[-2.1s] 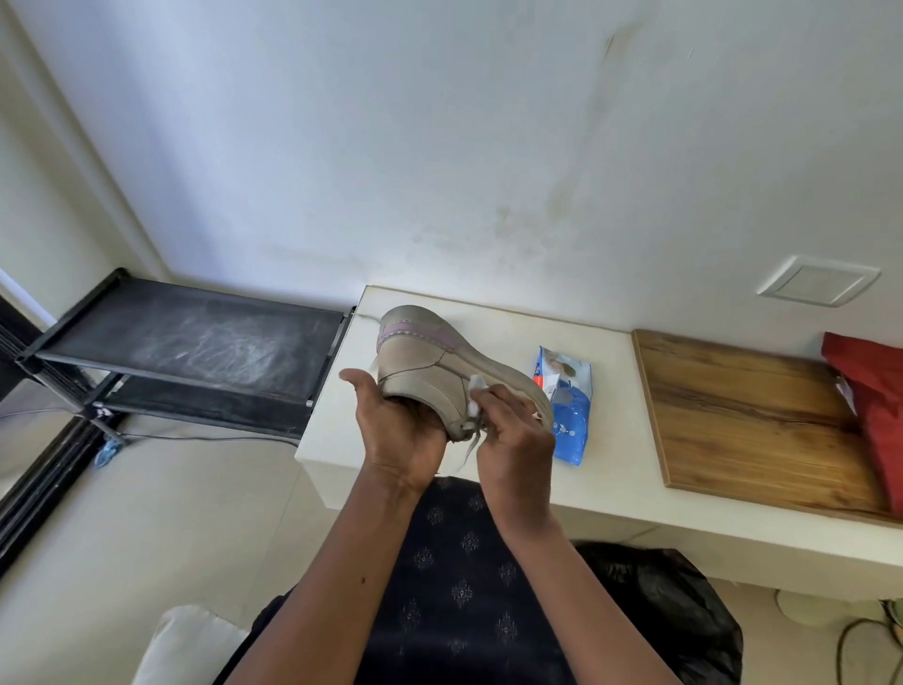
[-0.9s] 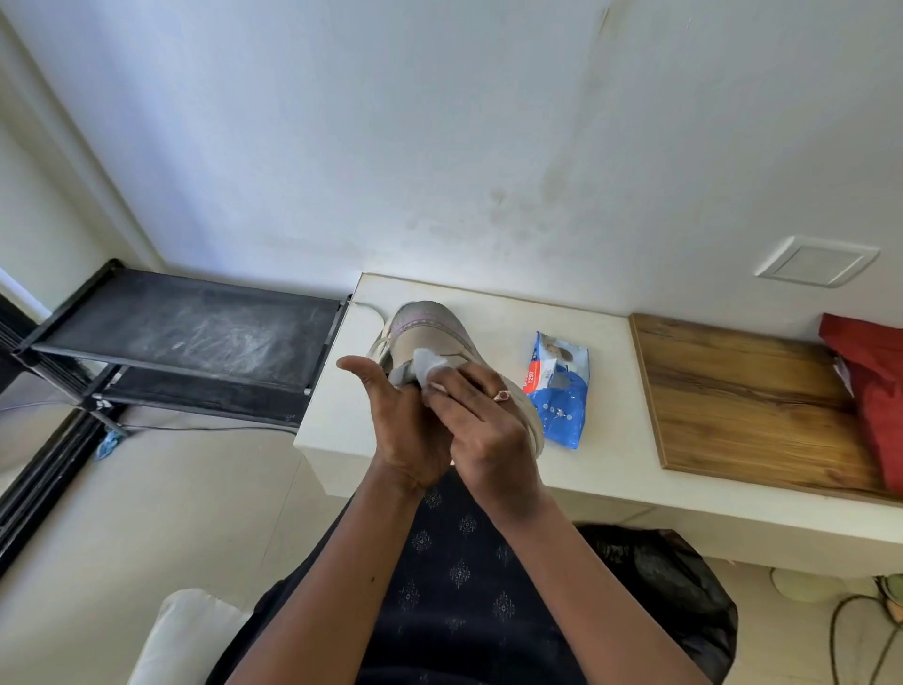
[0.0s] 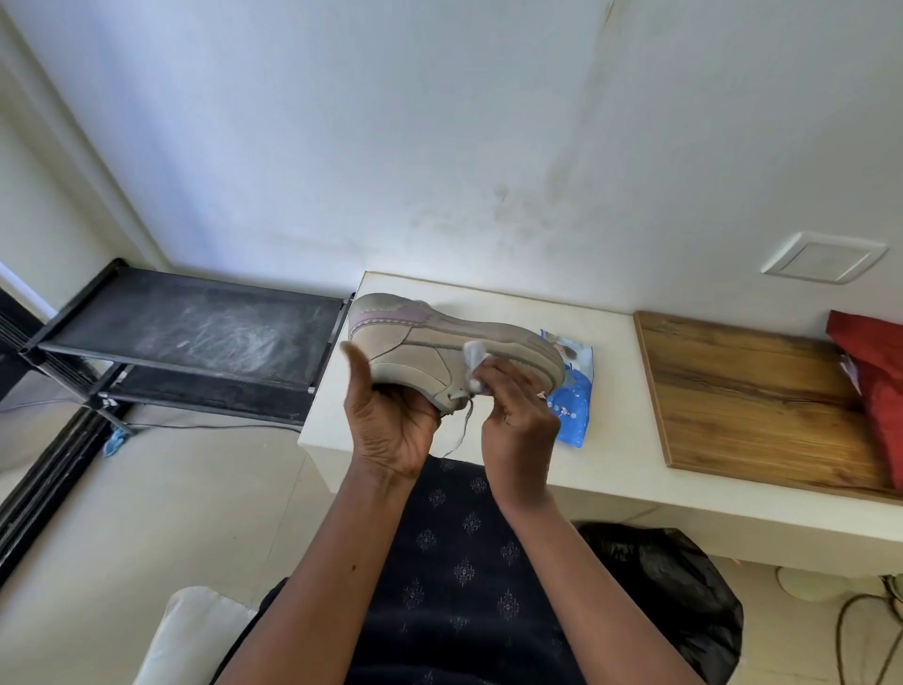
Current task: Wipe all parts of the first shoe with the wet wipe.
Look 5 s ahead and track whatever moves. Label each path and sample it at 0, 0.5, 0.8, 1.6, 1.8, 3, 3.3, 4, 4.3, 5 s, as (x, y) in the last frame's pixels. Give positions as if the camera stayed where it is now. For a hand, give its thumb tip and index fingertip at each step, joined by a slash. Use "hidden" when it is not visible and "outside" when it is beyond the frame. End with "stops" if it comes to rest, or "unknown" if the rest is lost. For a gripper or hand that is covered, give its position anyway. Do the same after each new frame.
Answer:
beige sneaker with purple trim: (444, 353) (458, 354) (447, 350) (458, 359) (451, 361) (420, 362) (440, 367) (421, 354) (417, 350) (426, 360)
white wet wipe: (474, 357) (417, 380) (472, 355) (506, 354) (489, 351) (444, 325) (463, 337) (450, 341) (427, 342) (486, 346)
left hand: (361, 330)/(419, 312) (377, 342)/(444, 361) (365, 344)/(412, 328) (389, 349)/(435, 337) (394, 343)/(445, 334) (430, 411)/(437, 404) (411, 394)/(432, 339) (398, 394)/(419, 332) (401, 392)/(420, 326) (389, 398)/(404, 347)
right hand: (504, 387)/(481, 372) (432, 402)/(416, 395) (497, 377)/(473, 366) (502, 356)/(500, 356) (496, 348)/(494, 349) (455, 337)/(447, 326) (473, 356)/(467, 337) (458, 353)/(440, 335) (445, 343)/(428, 323) (498, 380)/(478, 345)

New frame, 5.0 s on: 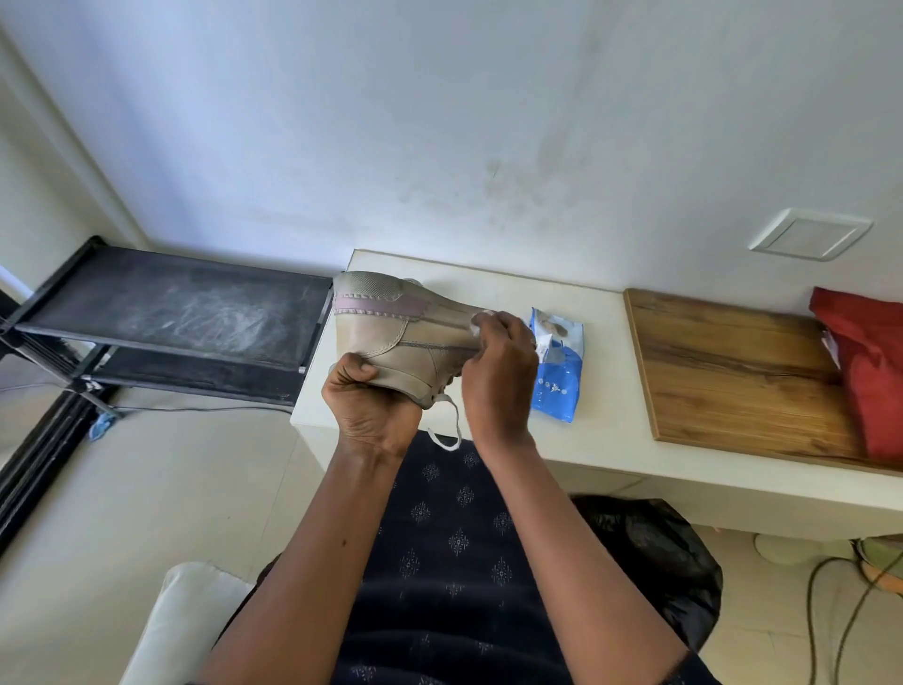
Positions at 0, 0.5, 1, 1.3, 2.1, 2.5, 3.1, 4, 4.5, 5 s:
beige sneaker with purple trim: (420, 333) (433, 323) (419, 321) (424, 320) (413, 318) (407, 331) (428, 322) (438, 301) (432, 287) (436, 288)
white wet wipe: (480, 321) (407, 333) (441, 323) (395, 335) (398, 329) (414, 321) (394, 326) (420, 323) (427, 310) (433, 307)
left hand: (384, 371)/(398, 320) (389, 367)/(408, 325) (371, 357)/(382, 301) (379, 361)/(398, 322) (367, 358)/(388, 313) (380, 363)/(394, 311) (376, 375)/(400, 327) (393, 337)/(416, 305) (374, 318)/(387, 277) (374, 327)/(390, 284)
right hand: (492, 354)/(471, 320) (427, 366)/(407, 339) (449, 358)/(429, 329) (412, 367)/(391, 346) (411, 371)/(385, 351) (426, 349)/(402, 324) (413, 363)/(390, 337) (448, 343)/(429, 325) (453, 330)/(425, 320) (459, 338)/(437, 324)

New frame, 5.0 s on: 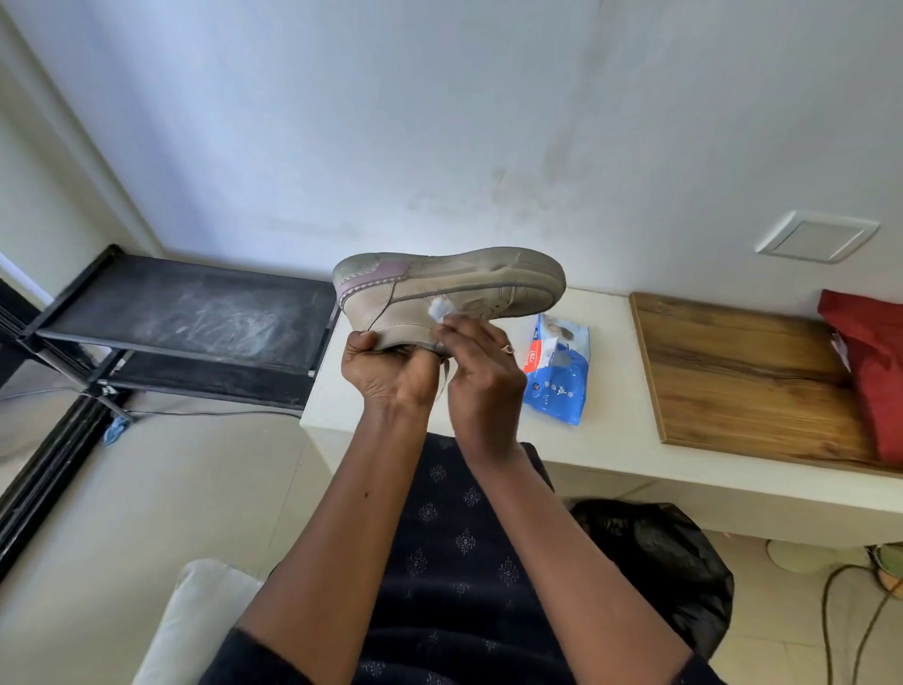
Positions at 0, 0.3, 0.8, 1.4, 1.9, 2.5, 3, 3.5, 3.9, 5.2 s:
beige sneaker with purple trim: (443, 290) (442, 296) (443, 299) (448, 307) (438, 310) (421, 321) (425, 321) (412, 324) (422, 336) hidden
white wet wipe: (440, 308) (448, 325) (433, 326) (576, 289) (551, 288) (502, 294) (474, 281) (429, 294) (498, 271) hidden
left hand: (383, 327)/(399, 286) (381, 332)/(391, 295) (381, 340)/(397, 297) (387, 342)/(388, 303) (447, 332)/(451, 330) (447, 366)/(447, 364) (469, 359)/(471, 356) (457, 367)/(449, 364) (459, 368)/(465, 371) unknown
right hand: (466, 337)/(444, 324) (483, 347)/(458, 332) (471, 338)/(444, 326) (567, 304)/(576, 281) (550, 300)/(550, 278) (502, 295)/(497, 282) (489, 314)/(471, 281) (447, 304)/(426, 277) (511, 278)/(500, 271) (409, 312)/(379, 299)

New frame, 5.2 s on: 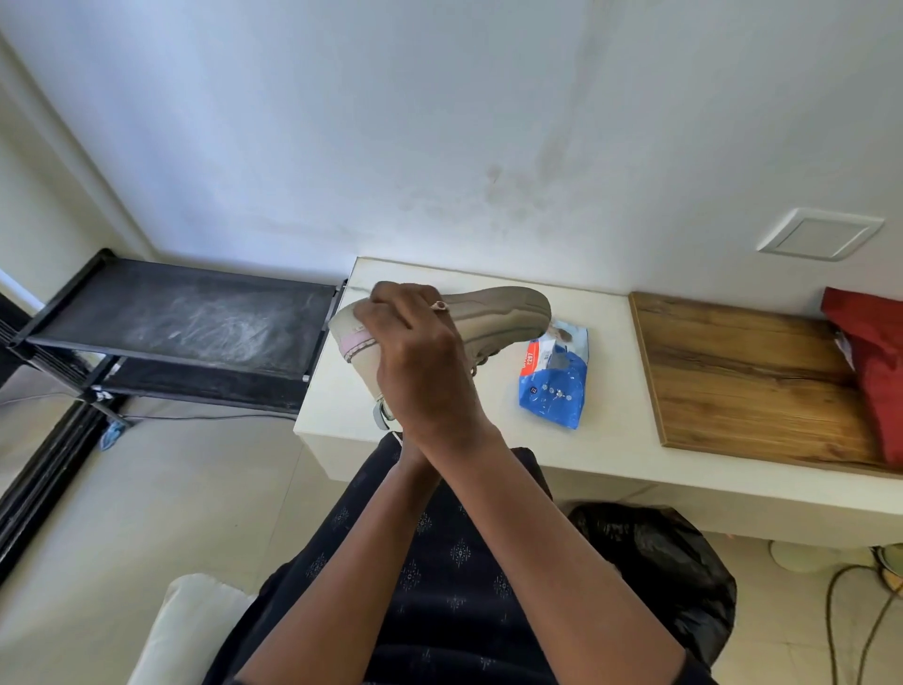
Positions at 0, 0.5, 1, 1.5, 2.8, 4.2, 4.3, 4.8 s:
beige sneaker with purple trim: hidden hidden (408, 350) (403, 328) (411, 325) (405, 320) stops
white wet wipe: hidden hidden hidden (419, 293) (426, 298) (492, 278) (452, 285) (524, 258)

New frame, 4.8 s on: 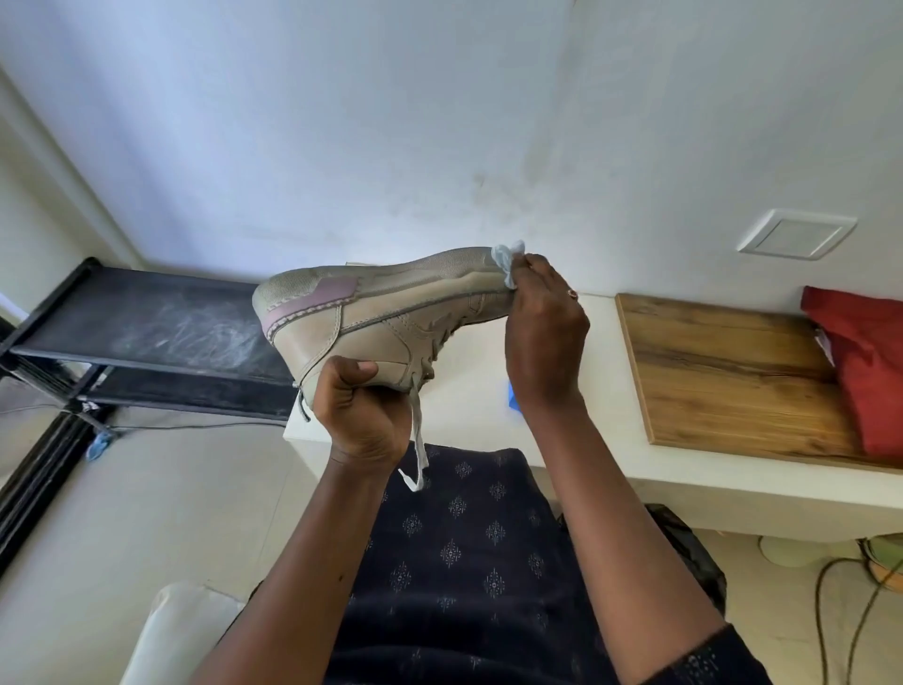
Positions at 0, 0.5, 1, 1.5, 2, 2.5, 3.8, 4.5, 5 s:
beige sneaker with purple trim: (388, 319) (370, 326) (382, 328) (384, 334) (402, 325) (446, 311) (455, 329) (457, 327) (462, 338)
white wet wipe: (506, 260) (364, 291) (478, 256) (414, 284) (505, 244) (390, 301) (519, 232) (422, 361) (474, 318)
left hand: (372, 363)/(398, 365) (379, 369)/(373, 387) (374, 362)/(394, 340) (371, 366)/(391, 353) (346, 359)/(370, 303) (353, 361)/(395, 316) (446, 396)/(453, 376) (339, 336)/(479, 346) (364, 323)/(480, 323)
right hand: (519, 274)/(512, 258) (384, 319)/(363, 302) (495, 286)/(483, 262) (439, 307)/(419, 287) (513, 291)/(509, 258) (411, 337)/(394, 315) (540, 256)/(527, 223) (446, 389)/(422, 374) (507, 341)/(494, 307)

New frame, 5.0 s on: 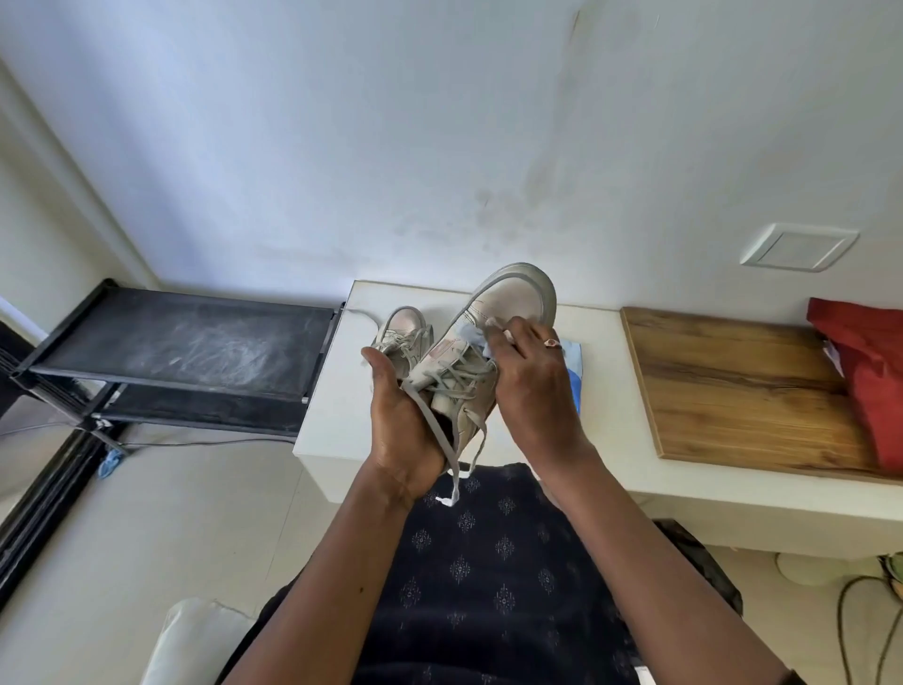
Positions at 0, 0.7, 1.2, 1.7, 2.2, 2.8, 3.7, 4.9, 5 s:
beige sneaker with purple trim: (468, 353) (455, 365) (478, 338) (438, 364) (446, 354) (427, 359) (445, 342) (446, 376) (445, 369)
white wet wipe: (480, 333) (471, 318) (416, 362) (452, 316) (535, 263) (486, 263) (500, 264) (451, 310) (456, 316)
left hand: (374, 340)/(486, 338) (360, 337)/(488, 342) (353, 344)/(467, 366) (469, 404)/(471, 427) (450, 408)/(457, 415) (437, 404)/(436, 404) (403, 382)/(432, 360) (428, 387)/(436, 375) (421, 383)/(436, 372)
right hand: (512, 356)/(499, 323) (499, 337)/(478, 304) (460, 372)/(434, 360) (476, 339)/(453, 326) (561, 315)/(558, 257) (512, 314)/(495, 264) (520, 317)/(507, 268) (482, 360)/(453, 293) (490, 360)/(464, 298)

